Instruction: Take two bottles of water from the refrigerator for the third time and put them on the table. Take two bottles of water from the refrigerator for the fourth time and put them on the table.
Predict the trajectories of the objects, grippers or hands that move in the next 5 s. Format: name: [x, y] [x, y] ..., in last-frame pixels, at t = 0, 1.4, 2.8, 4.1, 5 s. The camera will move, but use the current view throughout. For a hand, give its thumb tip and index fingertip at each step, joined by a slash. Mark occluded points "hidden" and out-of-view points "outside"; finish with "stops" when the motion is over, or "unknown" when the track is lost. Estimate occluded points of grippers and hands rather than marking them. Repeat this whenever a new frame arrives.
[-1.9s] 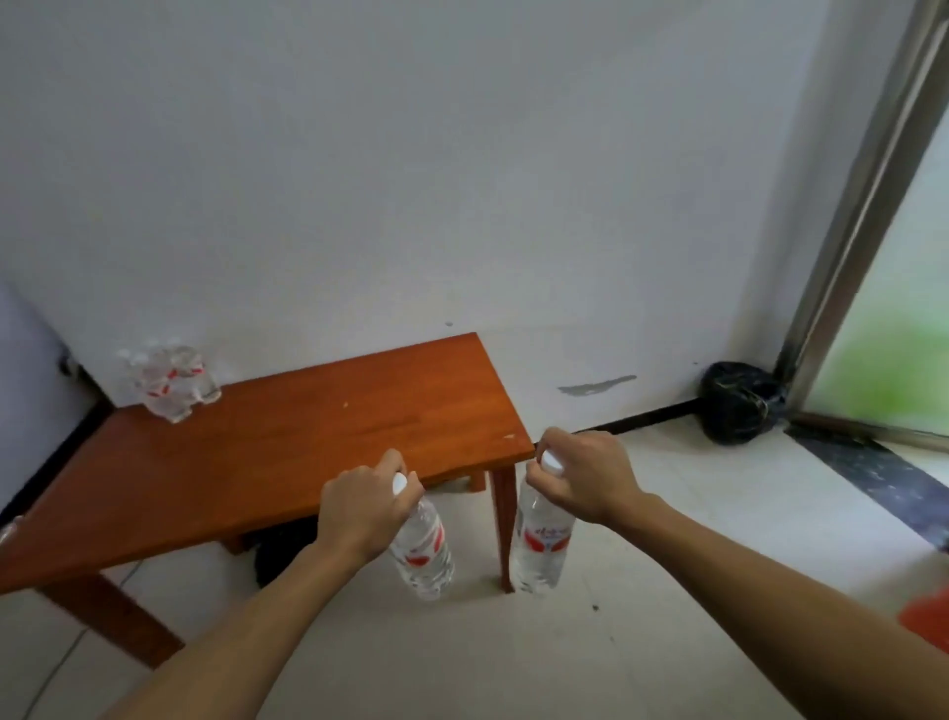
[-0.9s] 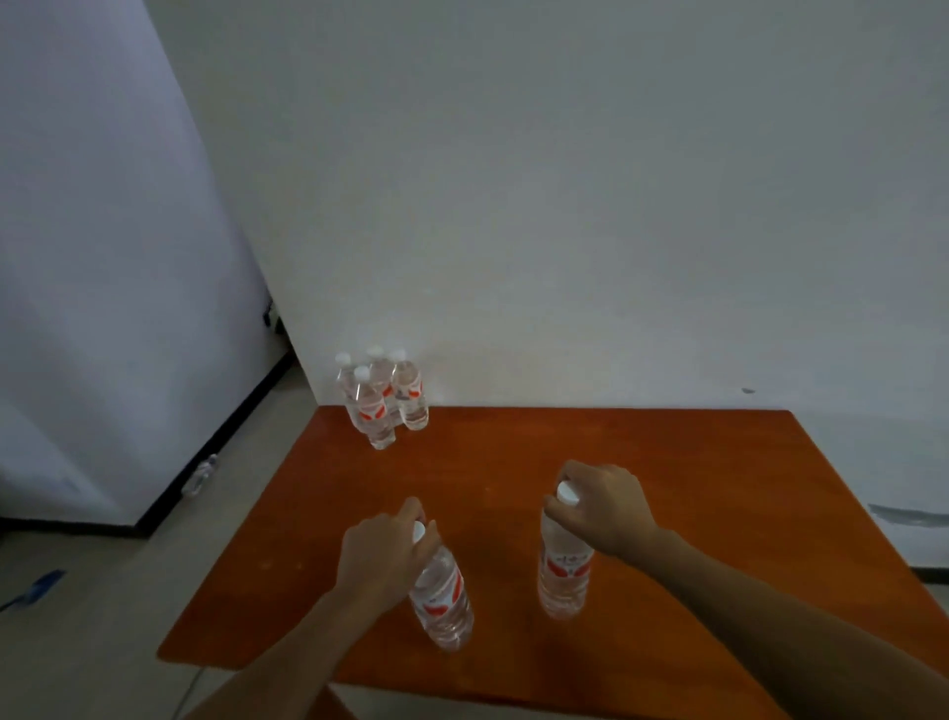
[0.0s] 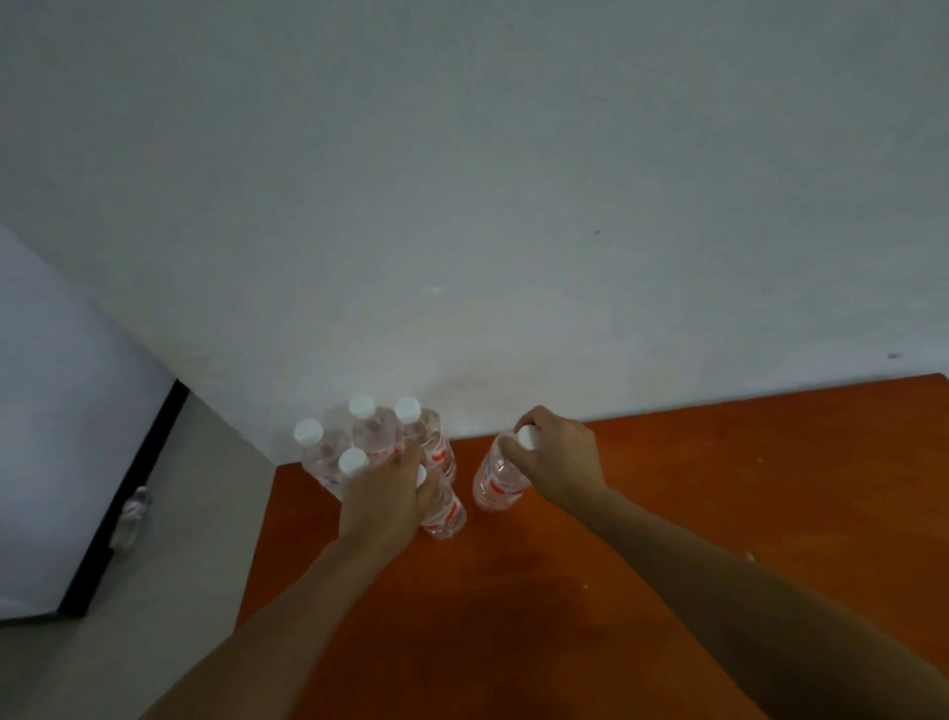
clear water bottle with red label: [439, 506] [430, 489] stops
clear water bottle with red label: [503, 472] [466, 456] stops
left hand: [439, 461]/[424, 460] outside unknown
right hand: [502, 433]/[522, 427] outside unknown

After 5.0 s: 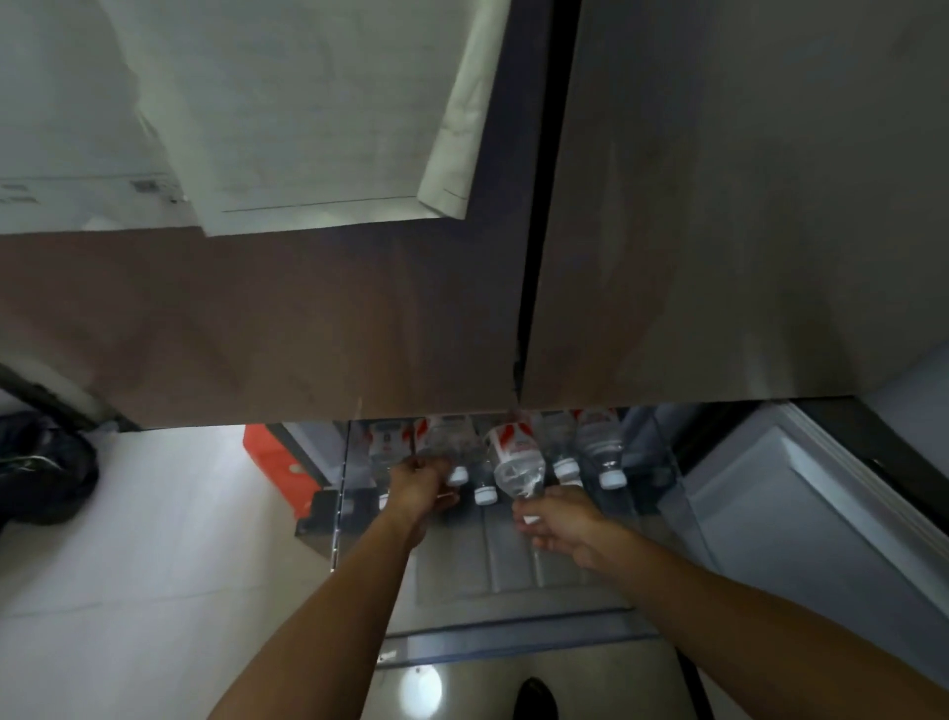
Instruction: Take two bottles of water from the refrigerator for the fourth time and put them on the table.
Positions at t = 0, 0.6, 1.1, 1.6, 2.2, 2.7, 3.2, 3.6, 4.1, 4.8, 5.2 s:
clear water bottle with red label: [445, 442] [385, 459] [358, 598] hidden hidden hidden hidden hidden hidden hidden hidden
clear water bottle with red label: [516, 457] [518, 452] [528, 495] outside hidden hidden hidden hidden hidden hidden hidden
left hand: [448, 468]/[448, 462] [371, 456]/[370, 458] [327, 484]/[319, 488] outside unknown
right hand: [513, 511]/[516, 506] [524, 456]/[518, 473] [616, 468]/[603, 490] outside/[367, 675] unknown

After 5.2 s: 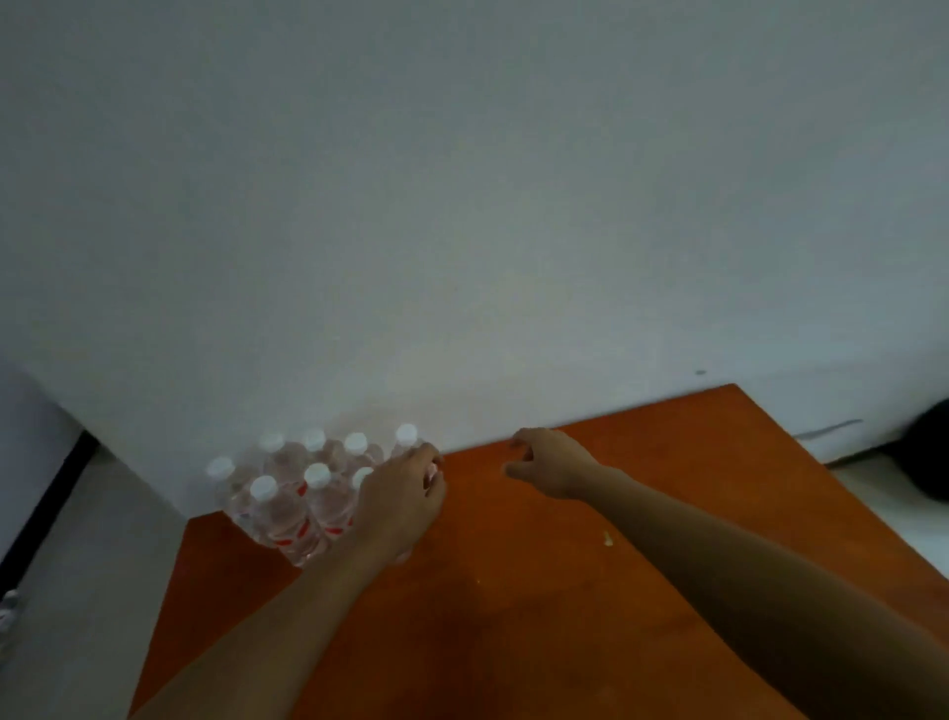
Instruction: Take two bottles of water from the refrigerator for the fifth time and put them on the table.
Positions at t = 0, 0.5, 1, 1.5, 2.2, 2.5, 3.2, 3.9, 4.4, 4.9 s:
left hand: [442, 467]/[443, 457] outside outside unknown
right hand: [501, 466]/[509, 441] outside unknown

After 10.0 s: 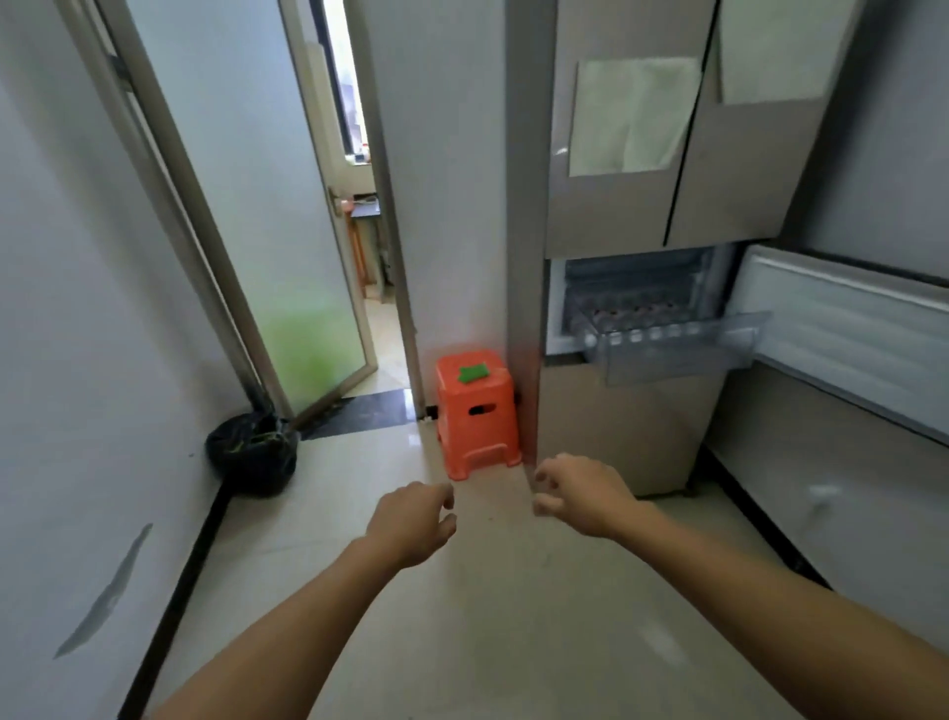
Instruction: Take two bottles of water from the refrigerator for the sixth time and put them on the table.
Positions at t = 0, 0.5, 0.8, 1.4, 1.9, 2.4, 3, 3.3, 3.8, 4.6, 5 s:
clear water bottle with red label: hidden hidden [588, 318] [588, 318] [588, 317] [587, 326] [604, 291] [609, 291] [631, 273] [518, 478] outside
clear water bottle with red label: hidden hidden [628, 316] [628, 316] [628, 316] [642, 300] [654, 289] [651, 290] [683, 260] [561, 386] [395, 689]
left hand: [459, 510]/[451, 498] [609, 394]/[607, 392] [650, 344]/[647, 344] [627, 314]/[622, 314] [614, 331]/[593, 334] [600, 334]/[600, 344] [610, 298]/[598, 295] [615, 291]/[604, 292] [618, 243]/[606, 252] [480, 422]/[457, 448] outside
right hand: [532, 496]/[533, 477] [679, 400]/[684, 395] [707, 345]/[711, 341] [651, 300]/[658, 307] [629, 326]/[631, 331] [649, 310]/[652, 312] [660, 287]/[672, 288] [652, 282]/[661, 272] [672, 233]/[678, 234] [517, 369]/[518, 357] [290, 694]/[293, 646]

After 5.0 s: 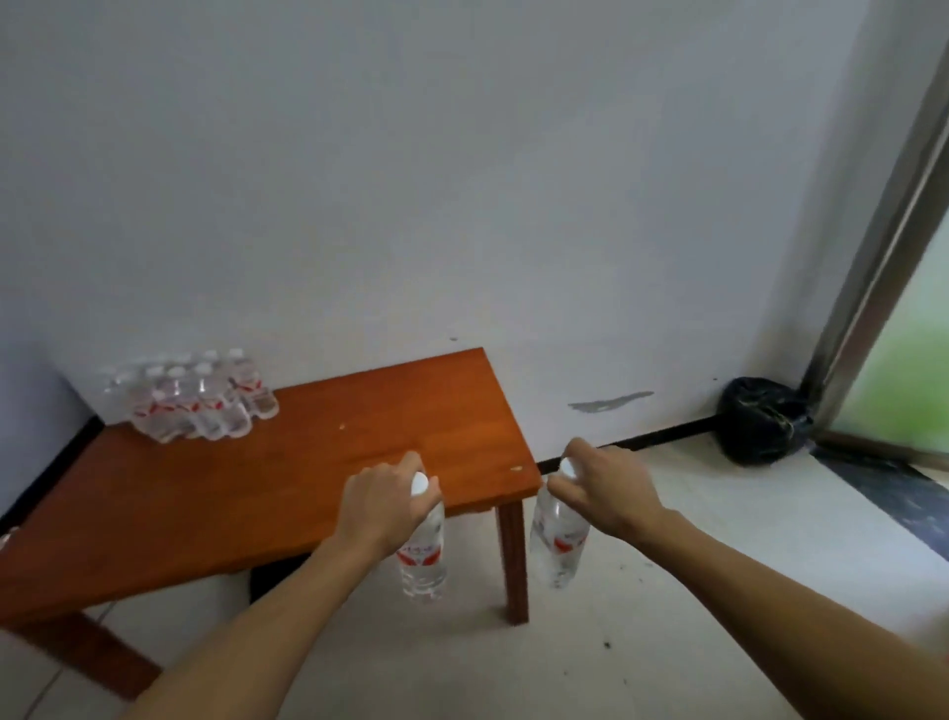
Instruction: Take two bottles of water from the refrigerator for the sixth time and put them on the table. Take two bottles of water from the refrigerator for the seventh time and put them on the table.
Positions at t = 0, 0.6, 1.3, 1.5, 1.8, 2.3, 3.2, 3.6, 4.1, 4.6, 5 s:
clear water bottle with red label: [421, 543] [284, 434] [232, 380] [229, 376] [223, 375] [221, 375] hidden hidden hidden hidden hidden
clear water bottle with red label: [560, 528] [361, 396] [284, 361] [268, 355] [247, 354] [242, 353] hidden hidden hidden hidden hidden
left hand: [442, 472]/[423, 480] [278, 408]/[266, 416] [242, 366]/[241, 366] [237, 361]/[239, 362] [232, 367]/[235, 355] [223, 359]/[228, 353] [475, 421]/[478, 422] [706, 504]/[717, 501] outside outside outside
right hand: [541, 467]/[567, 462] [353, 381]/[369, 376] [294, 354]/[306, 352] [278, 350]/[292, 349] [256, 352]/[270, 348] [254, 347]/[273, 345] [540, 424]/[561, 420] [822, 577]/[860, 585] outside unknown

